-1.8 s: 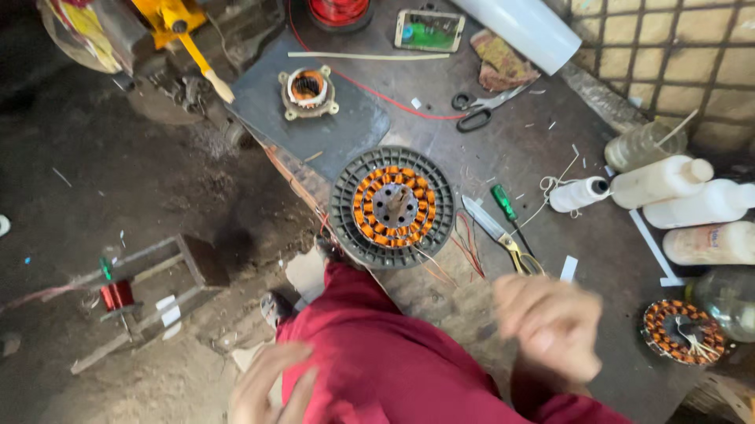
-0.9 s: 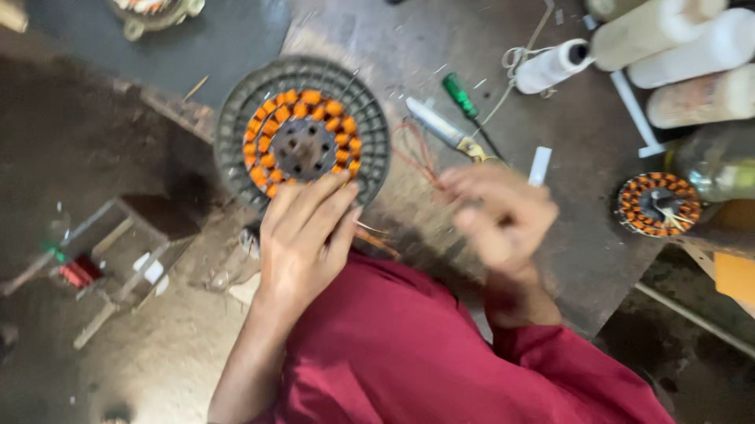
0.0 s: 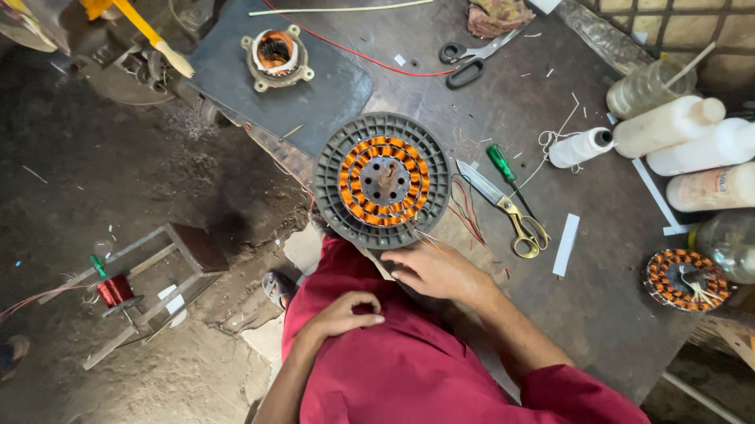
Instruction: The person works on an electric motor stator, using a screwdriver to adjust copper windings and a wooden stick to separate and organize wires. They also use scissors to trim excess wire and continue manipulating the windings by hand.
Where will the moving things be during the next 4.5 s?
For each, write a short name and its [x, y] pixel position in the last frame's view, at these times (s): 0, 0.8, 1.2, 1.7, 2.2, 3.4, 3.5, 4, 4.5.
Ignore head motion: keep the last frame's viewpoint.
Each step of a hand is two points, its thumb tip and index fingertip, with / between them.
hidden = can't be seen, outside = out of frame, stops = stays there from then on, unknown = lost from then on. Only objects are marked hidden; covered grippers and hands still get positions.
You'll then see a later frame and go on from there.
left hand: [378, 320]/[377, 314] [394, 322]/[387, 314] [365, 336]/[365, 326] [359, 316]/[357, 304] [297, 318]/[286, 298] [325, 240]/[297, 213] [336, 234]/[293, 198] [391, 250]/[390, 210] [408, 231]/[412, 223]
right hand: [397, 276]/[384, 257] [390, 283]/[378, 264] [385, 275]/[371, 254] [385, 278]/[371, 258] [445, 223]/[442, 215] [431, 193]/[433, 167] [431, 200]/[445, 165] [423, 229]/[412, 225] [511, 227]/[508, 220]

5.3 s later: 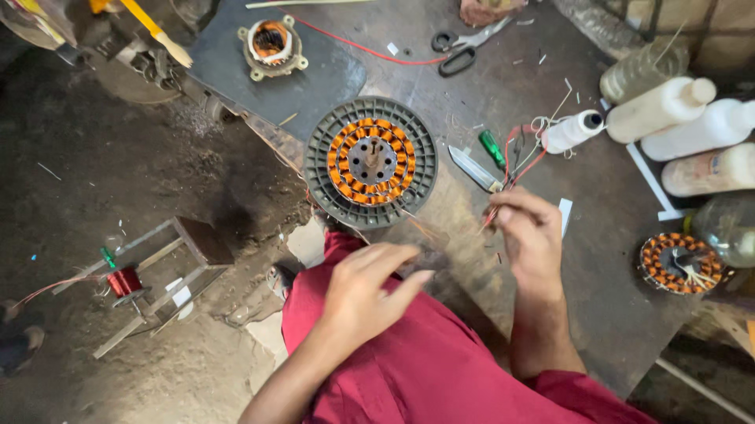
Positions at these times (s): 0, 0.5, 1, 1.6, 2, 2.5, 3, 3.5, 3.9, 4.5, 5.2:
copper-wound stator with steel shaft: [372, 161] [372, 161] [372, 161] [372, 161] [372, 161] [372, 161] [355, 151] [314, 260] [314, 297] [319, 298] [330, 289]
red and black lead wires: [514, 174] [472, 268] [449, 275] [421, 257] [483, 227] [421, 157] [345, 170] [407, 188] [385, 235] [380, 249] [398, 245]
left hand: [420, 276]/[410, 254] [428, 266]/[435, 258] [421, 287]/[421, 274] [380, 263]/[381, 261] [417, 249]/[387, 185] [433, 290]/[419, 237] [344, 247]/[268, 204] [352, 349]/[249, 206] [343, 397]/[245, 231] [357, 382]/[267, 228] [363, 365]/[294, 220]
right hand: [501, 214]/[494, 198] [451, 265]/[451, 255] [430, 280]/[435, 272] [399, 270]/[399, 261] [470, 248]/[468, 239] [423, 162]/[420, 154] [372, 147]/[361, 145] [423, 168]/[422, 160] [419, 204]/[409, 200] [421, 229]/[410, 228] [433, 234]/[426, 230]

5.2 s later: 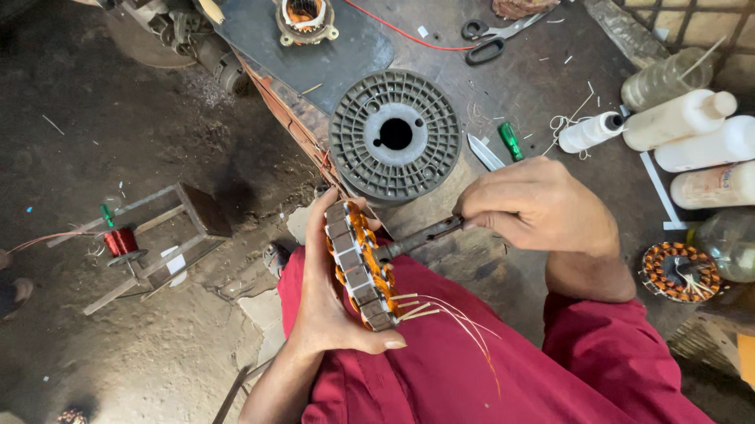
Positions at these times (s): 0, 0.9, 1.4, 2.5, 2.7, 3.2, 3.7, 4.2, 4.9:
copper-wound stator with steel shaft: [360, 265] [362, 266] [363, 266] [340, 244] [340, 248] [336, 237] [335, 261] [330, 272] [338, 262]
red and black lead wires: [458, 220] [462, 229] [488, 222] [465, 177] [461, 174] [444, 126] [441, 122] [424, 122] [443, 128]
green-handled screwdriver: [516, 154] [516, 154] [516, 154] [526, 148] [526, 153] [601, 185] [511, 304] [509, 344] [496, 332]
left hand: [398, 343]/[330, 189] [395, 340]/[337, 194] [394, 340]/[340, 195] [375, 320]/[347, 217] [375, 321]/[347, 223] [392, 310]/[330, 209] [406, 316]/[259, 219] [416, 317]/[248, 243] [410, 322]/[339, 241]
right hand: [472, 218]/[468, 212] [489, 231]/[474, 226] [482, 230]/[477, 222] [523, 181]/[529, 159] [530, 177]/[538, 159] [569, 169]/[571, 171] [492, 300]/[483, 286] [470, 326]/[471, 302] [459, 317]/[455, 307]

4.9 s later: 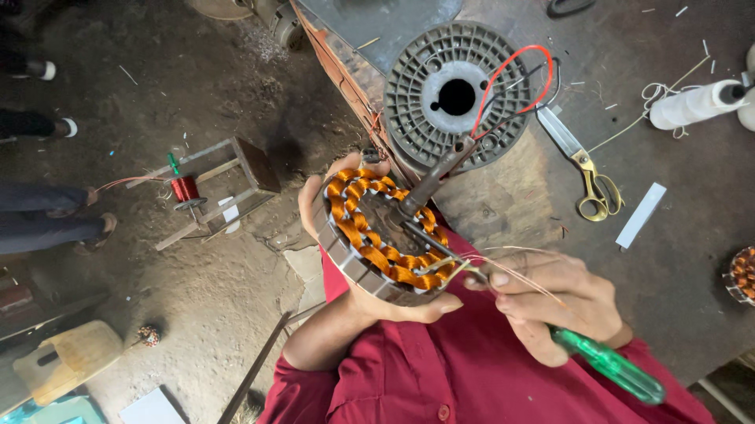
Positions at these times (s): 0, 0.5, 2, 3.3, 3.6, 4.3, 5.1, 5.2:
copper-wound stator with steel shaft: [382, 233] [374, 231] [374, 260] [473, 147] [476, 104] [475, 123] stops
red and black lead wires: [517, 92] [517, 104] [518, 117] [632, 89] [558, 72] [516, 85] [505, 86] [520, 84]
green-handled screwdriver: [552, 333] [541, 300] [527, 305] [643, 177] stops
left hand: [452, 302]/[386, 213] [413, 317]/[415, 226] [442, 332]/[412, 260] [481, 205]/[465, 73] [411, 135]/[364, 79] [438, 133]/[446, 105] [462, 129]/[459, 120] [461, 131]/[459, 123]
right hand: [507, 306]/[505, 295] [498, 284]/[501, 283] [503, 301]/[502, 299] [524, 123]/[503, 128] [498, 91]/[497, 93] [524, 114]/[490, 98] [486, 112]/[485, 86] [493, 101]/[493, 86]

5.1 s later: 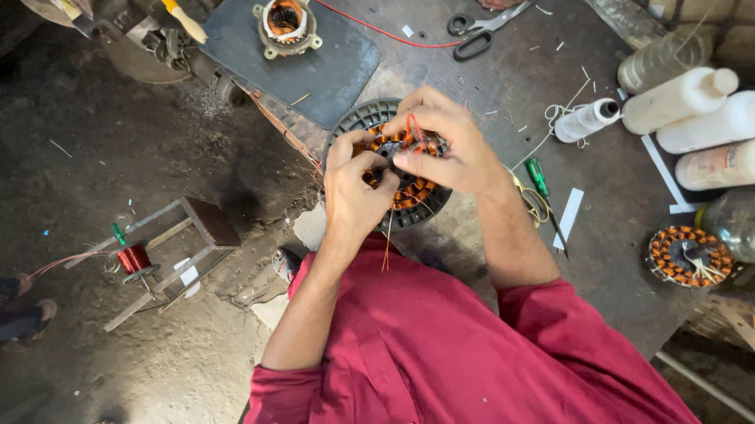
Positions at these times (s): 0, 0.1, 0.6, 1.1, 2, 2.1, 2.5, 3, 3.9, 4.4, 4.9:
red and black lead wires: [413, 134] [423, 133] [428, 136] [427, 134] [432, 139] [434, 140] [434, 140] [433, 144] [424, 150] [424, 149] [405, 152]
right hand: [400, 159]/[396, 136] [403, 149]/[400, 137] [407, 145]/[406, 138] [408, 143]/[405, 138] [411, 147]/[413, 137] [411, 149]/[413, 138] [412, 148]/[414, 139] [412, 152]/[414, 142] [419, 154]/[413, 144] [426, 151]/[420, 146] [414, 146]/[409, 143]

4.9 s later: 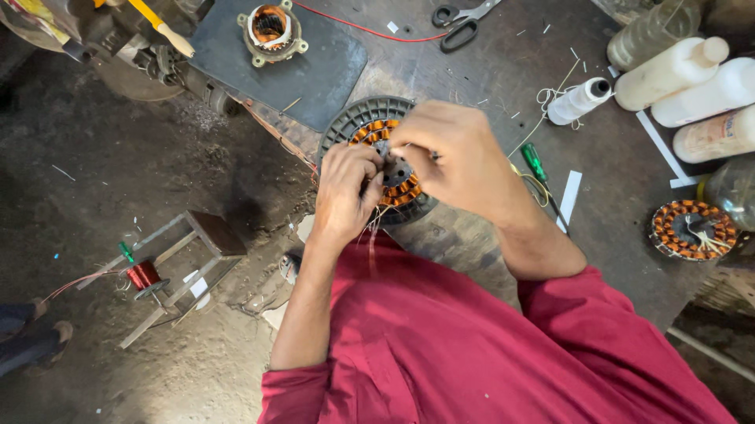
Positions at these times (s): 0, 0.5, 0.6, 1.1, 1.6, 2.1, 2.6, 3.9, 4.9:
red and black lead wires: [394, 153] [393, 155] [392, 157] hidden hidden hidden [382, 167] [389, 180] [392, 176]
left hand: [381, 179]/[373, 176] [382, 171]/[375, 172] [383, 171]/[374, 172] [392, 189]/[383, 184] [389, 185]/[383, 180] [390, 181]/[381, 178] [373, 174]/[368, 173] [403, 207]/[365, 140] [379, 220]/[381, 178]
right hand: [403, 147]/[397, 144] [401, 147]/[399, 144] [404, 144]/[400, 142] [399, 162]/[389, 154] [406, 173]/[387, 162] [413, 176]/[392, 167] [402, 147]/[396, 142] [385, 195]/[391, 190] [390, 190]/[397, 182]

